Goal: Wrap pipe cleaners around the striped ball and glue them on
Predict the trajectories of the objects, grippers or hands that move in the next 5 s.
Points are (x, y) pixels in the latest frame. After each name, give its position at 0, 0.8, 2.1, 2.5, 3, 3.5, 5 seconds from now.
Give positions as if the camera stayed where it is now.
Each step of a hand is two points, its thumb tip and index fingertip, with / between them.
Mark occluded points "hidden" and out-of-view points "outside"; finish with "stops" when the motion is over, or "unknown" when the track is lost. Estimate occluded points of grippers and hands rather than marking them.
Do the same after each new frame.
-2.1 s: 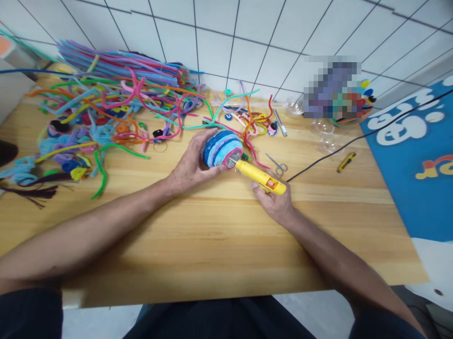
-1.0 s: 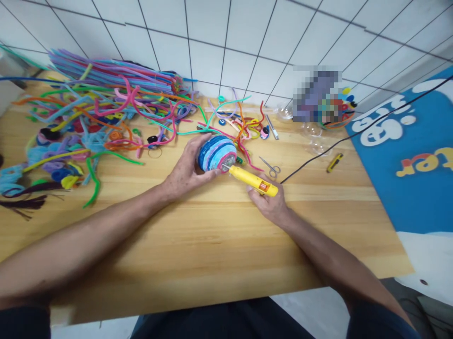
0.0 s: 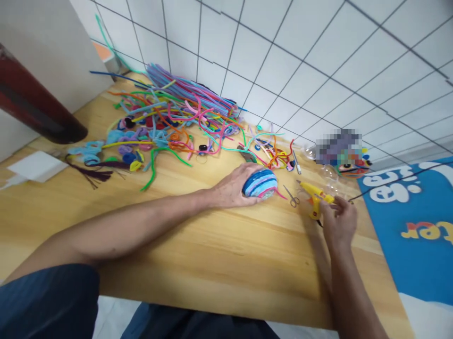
long pink pipe cleaner: hidden hidden hidden (211, 119) (214, 107) (228, 75) (299, 181)
left hand: (260, 202)/(267, 170) (246, 153)/(248, 147) (211, 144)/(207, 146) (216, 135)/(204, 142) (217, 98)/(199, 110) (212, 73)/(214, 73) (297, 217)/(269, 228)

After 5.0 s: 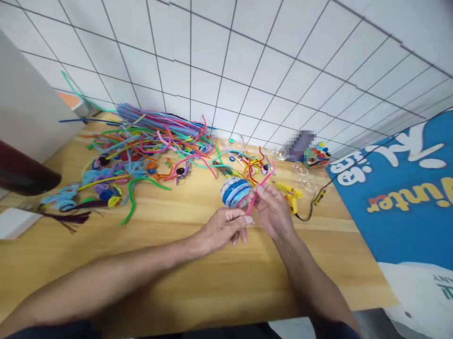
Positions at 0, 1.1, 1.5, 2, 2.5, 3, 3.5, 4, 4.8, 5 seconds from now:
long pink pipe cleaner: (260, 186) (288, 210) (293, 218) (313, 230) (312, 219) (326, 195) (311, 170) (314, 180) (306, 187) (307, 183)
left hand: (261, 218)/(246, 232) (265, 236)/(254, 245) (256, 227)/(245, 243) (254, 221)/(241, 241) (241, 218)/(235, 216) (242, 205)/(242, 178) (237, 202)/(243, 181) stops
right hand: (255, 186)/(255, 192) (258, 221)/(256, 222) (261, 224)/(256, 222) (251, 220)/(250, 222) (251, 212)/(251, 213) (253, 194)/(254, 196) (247, 190)/(250, 192) (248, 190)/(249, 193) (246, 192)/(248, 194) (245, 193)/(247, 194)

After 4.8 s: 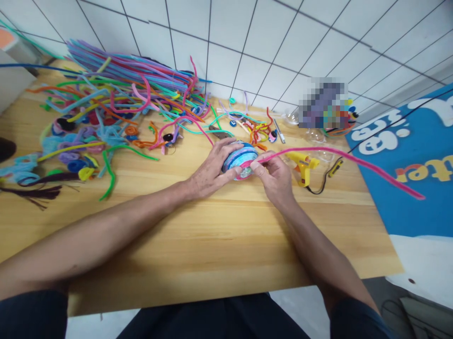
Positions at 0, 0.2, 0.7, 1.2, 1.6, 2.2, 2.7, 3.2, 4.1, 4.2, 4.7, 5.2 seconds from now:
long pink pipe cleaner: (333, 151) (335, 145) (343, 161) (344, 166) (343, 162) (343, 162) (308, 142) (295, 154) (283, 170) stops
right hand: (250, 161)/(252, 163) (248, 161)/(251, 164) (247, 162)/(250, 166) (248, 164)/(250, 167) (245, 164)/(250, 168) (247, 164)/(251, 168) (257, 168)/(262, 188) (249, 182)/(245, 170) (245, 186)/(243, 165) stops

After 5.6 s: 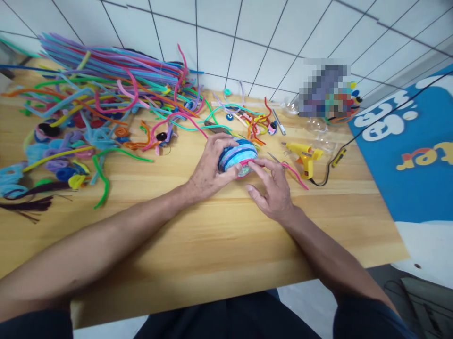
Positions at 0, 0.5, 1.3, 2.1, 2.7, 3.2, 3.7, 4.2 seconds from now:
long pink pipe cleaner: (283, 164) (279, 162) (290, 150) (289, 147) (289, 188) (290, 176) (291, 178) (289, 189)
left hand: (241, 168)/(239, 146) (242, 170)/(235, 149) (231, 166)/(230, 142) (231, 169)/(229, 142) (231, 169)/(228, 140) (233, 170)/(232, 141) stops
right hand: (247, 186)/(245, 162) (244, 187)/(245, 164) (242, 189)/(246, 164) (247, 181)/(249, 161) (253, 175)/(244, 162) (254, 172)/(239, 164) (253, 175)/(237, 165) (251, 177)/(238, 165)

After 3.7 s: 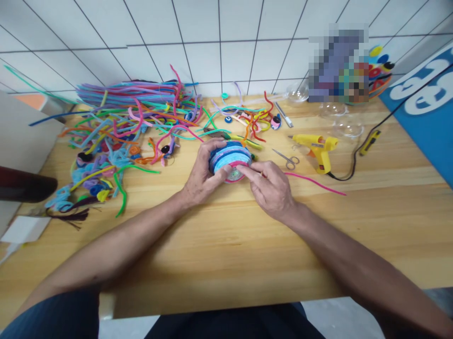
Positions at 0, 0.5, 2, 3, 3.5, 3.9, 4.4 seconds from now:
long pink pipe cleaner: (294, 175) (293, 187) (293, 192) (284, 166) (282, 166) stops
right hand: (252, 176)/(232, 168) (251, 178)/(232, 168) (247, 180)/(233, 168) (243, 183)/(231, 169) stops

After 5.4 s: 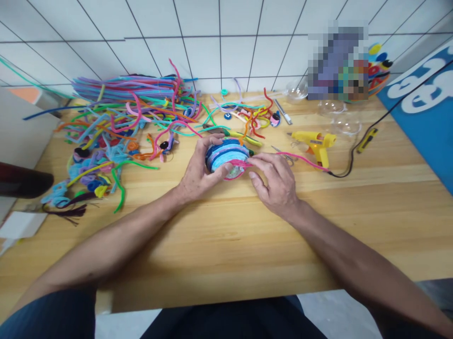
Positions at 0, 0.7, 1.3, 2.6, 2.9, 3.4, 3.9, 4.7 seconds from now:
long pink pipe cleaner: (283, 153) (286, 165) (293, 182) (291, 189) (291, 191) (290, 192) (290, 187) (293, 190)
right hand: (251, 173)/(242, 159) (250, 172)/(235, 164) (251, 170)/(235, 167) (246, 172)/(232, 163) (246, 174)/(230, 165) (244, 175)/(230, 164) (243, 177)/(228, 164) (253, 172)/(232, 164)

